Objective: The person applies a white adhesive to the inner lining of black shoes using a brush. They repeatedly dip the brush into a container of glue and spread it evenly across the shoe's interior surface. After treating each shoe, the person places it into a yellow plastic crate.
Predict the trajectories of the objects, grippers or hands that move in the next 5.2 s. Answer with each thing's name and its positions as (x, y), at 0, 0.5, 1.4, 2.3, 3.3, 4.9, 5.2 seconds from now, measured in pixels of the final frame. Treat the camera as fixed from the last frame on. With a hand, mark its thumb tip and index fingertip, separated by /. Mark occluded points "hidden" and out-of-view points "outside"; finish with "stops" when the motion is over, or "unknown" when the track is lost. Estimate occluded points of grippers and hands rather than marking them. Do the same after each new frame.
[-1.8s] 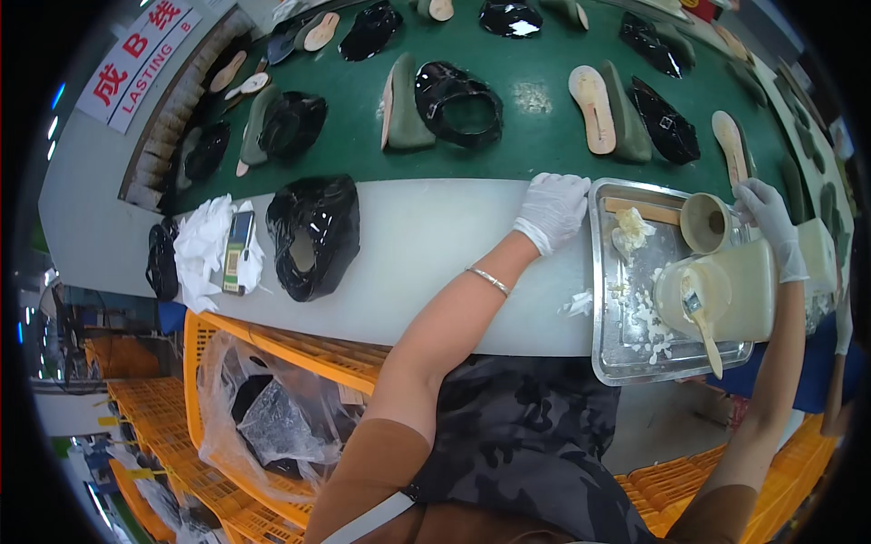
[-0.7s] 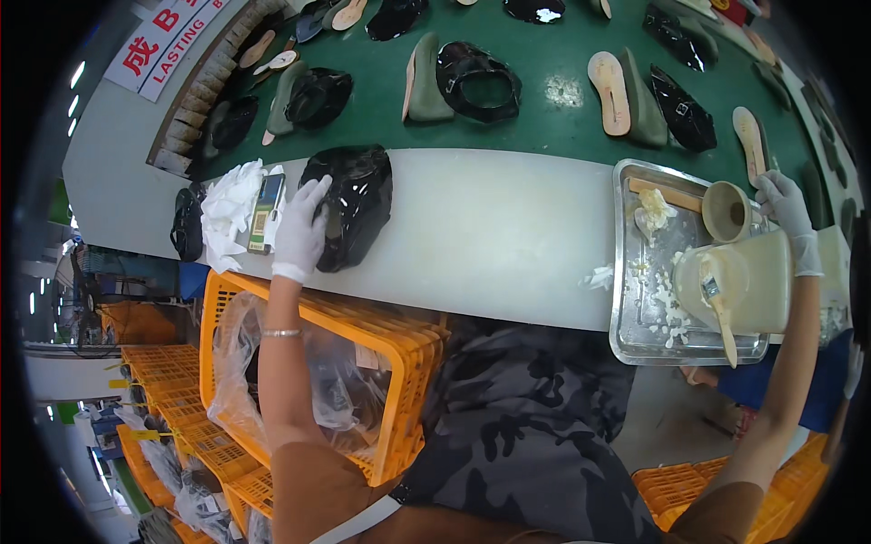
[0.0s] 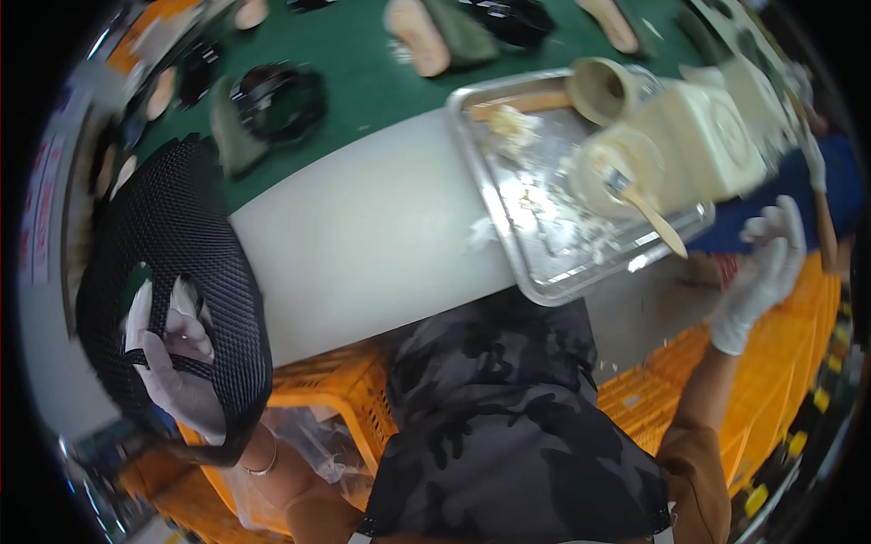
black patent shoe upper: (174, 299) (399, 258) (513, 303) (511, 322) (470, 271) (517, 174) (505, 171)
wooden-handled glue brush: (645, 211) (673, 211) (723, 195) (721, 250) (696, 223) (731, 220) (748, 229)
left hand: (144, 332)/(150, 288) (370, 264)/(400, 222) (519, 265)/(537, 281) (526, 275)/(544, 283) (451, 243)/(483, 203) (497, 190)/(527, 250) (497, 201)/(492, 139)
right hand: (774, 229)/(779, 196) (660, 233)/(676, 207) (702, 208)/(692, 184) (675, 231)/(682, 202) (698, 254)/(672, 236) (732, 226)/(721, 213) (750, 252)/(737, 235)

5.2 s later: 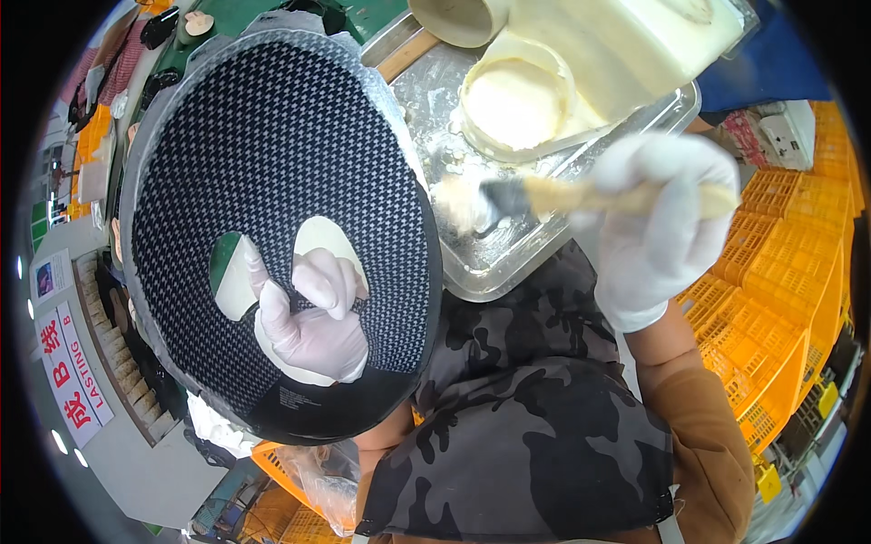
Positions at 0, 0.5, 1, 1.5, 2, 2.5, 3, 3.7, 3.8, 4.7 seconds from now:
black patent shoe upper: (283, 234) (270, 235) (250, 252) (265, 263) (146, 265) (200, 343) (216, 388) (208, 372) (204, 337) (291, 209)
wooden-handled glue brush: (578, 200) (529, 259) (504, 280) (512, 292) (502, 266) (486, 223) (542, 261) (527, 274) (515, 196) (561, 136)
left hand: (262, 294)/(241, 229) (250, 291)/(231, 229) (251, 307)/(208, 267) (244, 310)/(202, 291) (152, 302)/(145, 222) (238, 371)/(250, 212) (221, 391)/(259, 220) (252, 356)/(268, 248) (257, 363)/(274, 219) (274, 251)/(329, 191)
right hand: (694, 184)/(654, 151) (596, 211)/(574, 196) (574, 248)/(547, 203) (585, 252)/(541, 207) (401, 296)/(369, 280) (428, 326)/(389, 148) (586, 279)/(541, 143) (519, 293)/(532, 220) (496, 206)/(507, 155) (698, 188)/(747, 151)

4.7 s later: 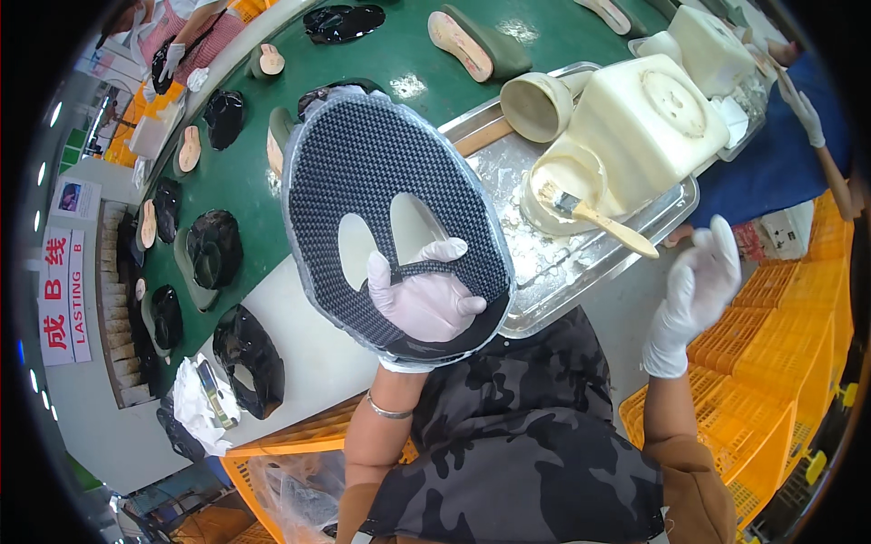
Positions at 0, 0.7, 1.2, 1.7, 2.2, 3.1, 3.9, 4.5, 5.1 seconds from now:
black patent shoe upper: (397, 228) (383, 267) outside (513, 18) (517, 31) hidden hidden hidden hidden
left hand: (367, 258)/(435, 223) (446, 284)/(460, 254) (347, 213)/(344, 211) (357, 208)/(352, 208) (360, 198)/(356, 199) (351, 197)/(343, 191) (350, 196)/(345, 191) (351, 198)/(343, 190) (357, 216)/(350, 194)
right hand: (687, 259)/(723, 231) (515, 297)/(475, 309) (511, 16)/(524, 5) (534, 24)/(545, 18) (514, 25)/(507, 21) (500, 382)/(485, 379) (525, 341)/(522, 332) (535, 325)/(532, 313) (663, 218)/(664, 209)

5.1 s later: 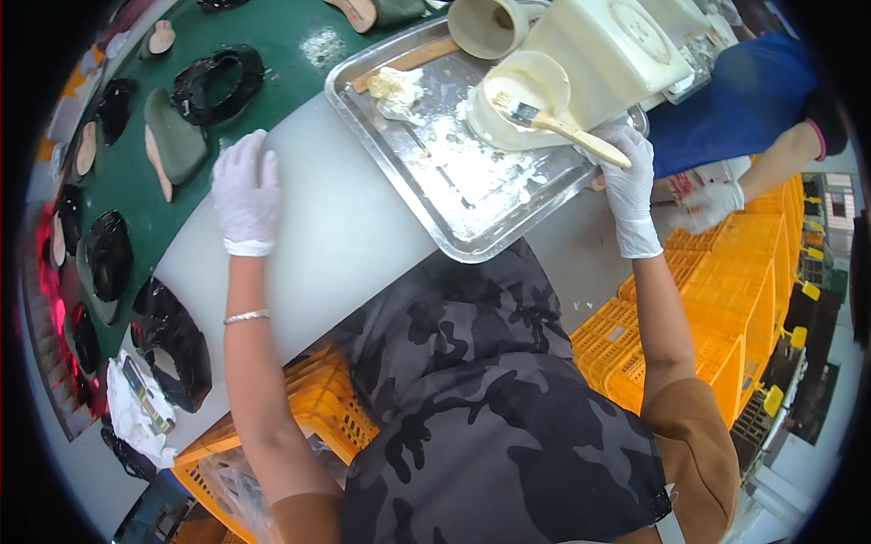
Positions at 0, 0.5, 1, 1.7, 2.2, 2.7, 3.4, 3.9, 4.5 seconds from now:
black patent shoe upper: (171, 344) (171, 344) (173, 341) (170, 314) (312, 310) (318, 329) (373, 282) (413, 278) (401, 273)
wooden-handled glue brush: (566, 132) (566, 132) (558, 121) (602, 150) (573, 197) (580, 165) (596, 116) (538, 170) (578, 109)
left hand: (268, 156)/(261, 131) (261, 316)/(245, 287) (155, 354)/(141, 337) (160, 330)/(163, 301) (283, 304)/(322, 282) (314, 337)/(317, 313) (381, 275)/(384, 250) (415, 259)/(449, 252) (400, 256)/(433, 238)
right hand: (605, 148)/(606, 138) (665, 177)/(644, 155) (596, 126)/(589, 101) (611, 164)/(596, 146) (572, 192)/(571, 174) (577, 163)/(581, 155) (641, 126)/(623, 94) (443, 134)/(446, 84) (576, 116)/(552, 90)

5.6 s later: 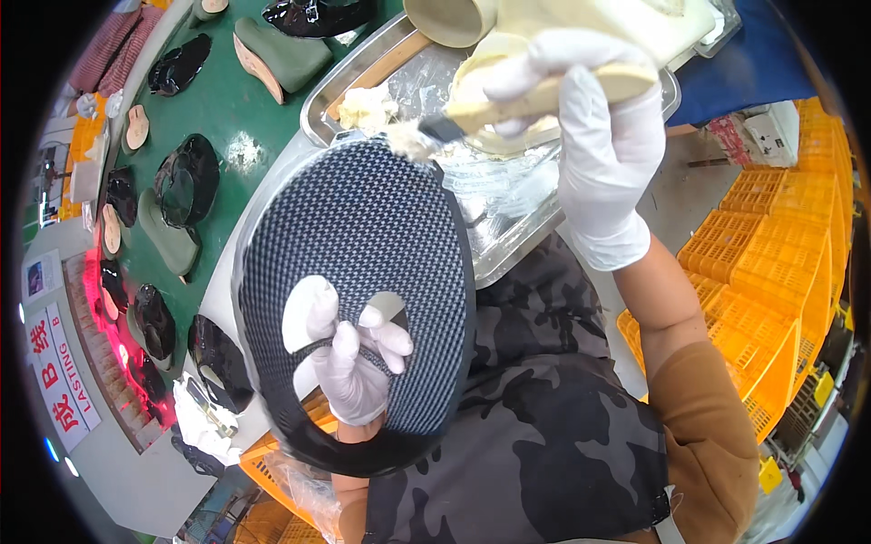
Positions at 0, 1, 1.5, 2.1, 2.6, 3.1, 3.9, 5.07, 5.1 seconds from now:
black patent shoe upper: (355, 302) (308, 264) (267, 248) (242, 285) (249, 330) (247, 320) (315, 198) outside outside
wooden-handled glue brush: (524, 106) (547, 126) (539, 173) (508, 259) (426, 296) (452, 244) (560, 126) stops
left hand: (342, 332)/(321, 282) (313, 298)/(300, 298) (276, 290)/(256, 289) (277, 322)/(275, 278) (249, 342)/(262, 356) (270, 342)/(246, 334) (294, 242)/(280, 211) (290, 175)/(276, 157) (291, 174)/(280, 160)
right hand: (586, 79)/(550, 47) (604, 89)/(587, 56) (572, 172)/(556, 106) (512, 239)/(499, 215) (447, 299)/(444, 264) (439, 256)/(441, 236) (590, 145)/(598, 118) unknown

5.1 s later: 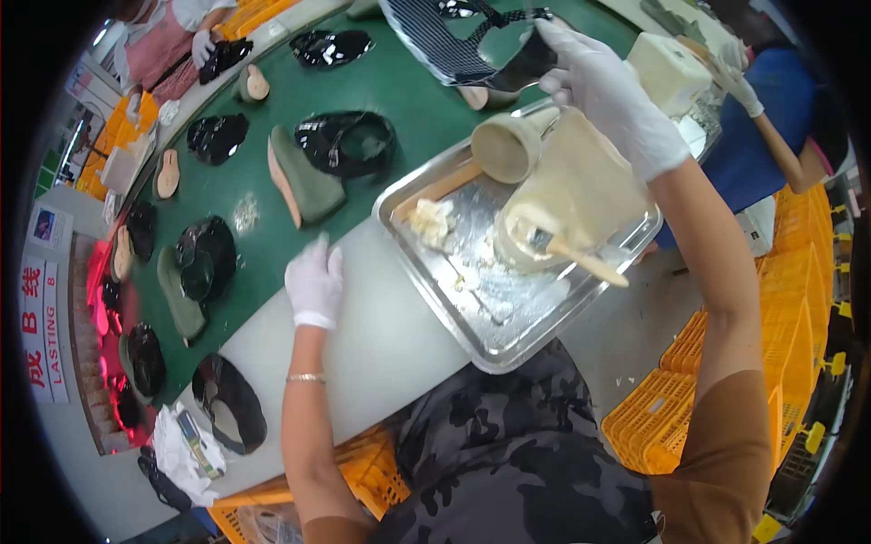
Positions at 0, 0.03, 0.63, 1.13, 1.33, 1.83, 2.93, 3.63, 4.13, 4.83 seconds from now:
black patent shoe upper: (465, 38) (472, 32) (498, 49) (481, 64) (481, 64) (481, 64) hidden hidden hidden hidden
black patent shoe upper: (229, 403) (229, 403) (229, 403) (229, 403) (229, 403) (233, 399) (432, 362) (469, 389) (462, 375) (397, 363)
wooden-handled glue brush: (576, 256) (576, 256) (576, 256) (576, 256) (576, 256) (573, 253) (590, 237) (564, 314) (591, 245) (597, 271)
left hand: (337, 256)/(327, 235) (336, 255)/(327, 239) (345, 257)/(335, 245) (342, 247)/(331, 236) (350, 261)/(336, 241) (216, 406)/(191, 380) (439, 345)/(456, 329) (493, 366)/(508, 363) (475, 365)/(486, 352) (398, 356)/(411, 349)
right hand: (549, 30)/(529, 40) (538, 15)/(528, 25) (523, 53)/(534, 45) (507, 59)/(494, 54) (692, 189)/(683, 158) (617, 251)/(616, 229) (602, 236)/(591, 221) (541, 290)/(524, 260) (582, 256)/(571, 238) (623, 276)/(587, 260)

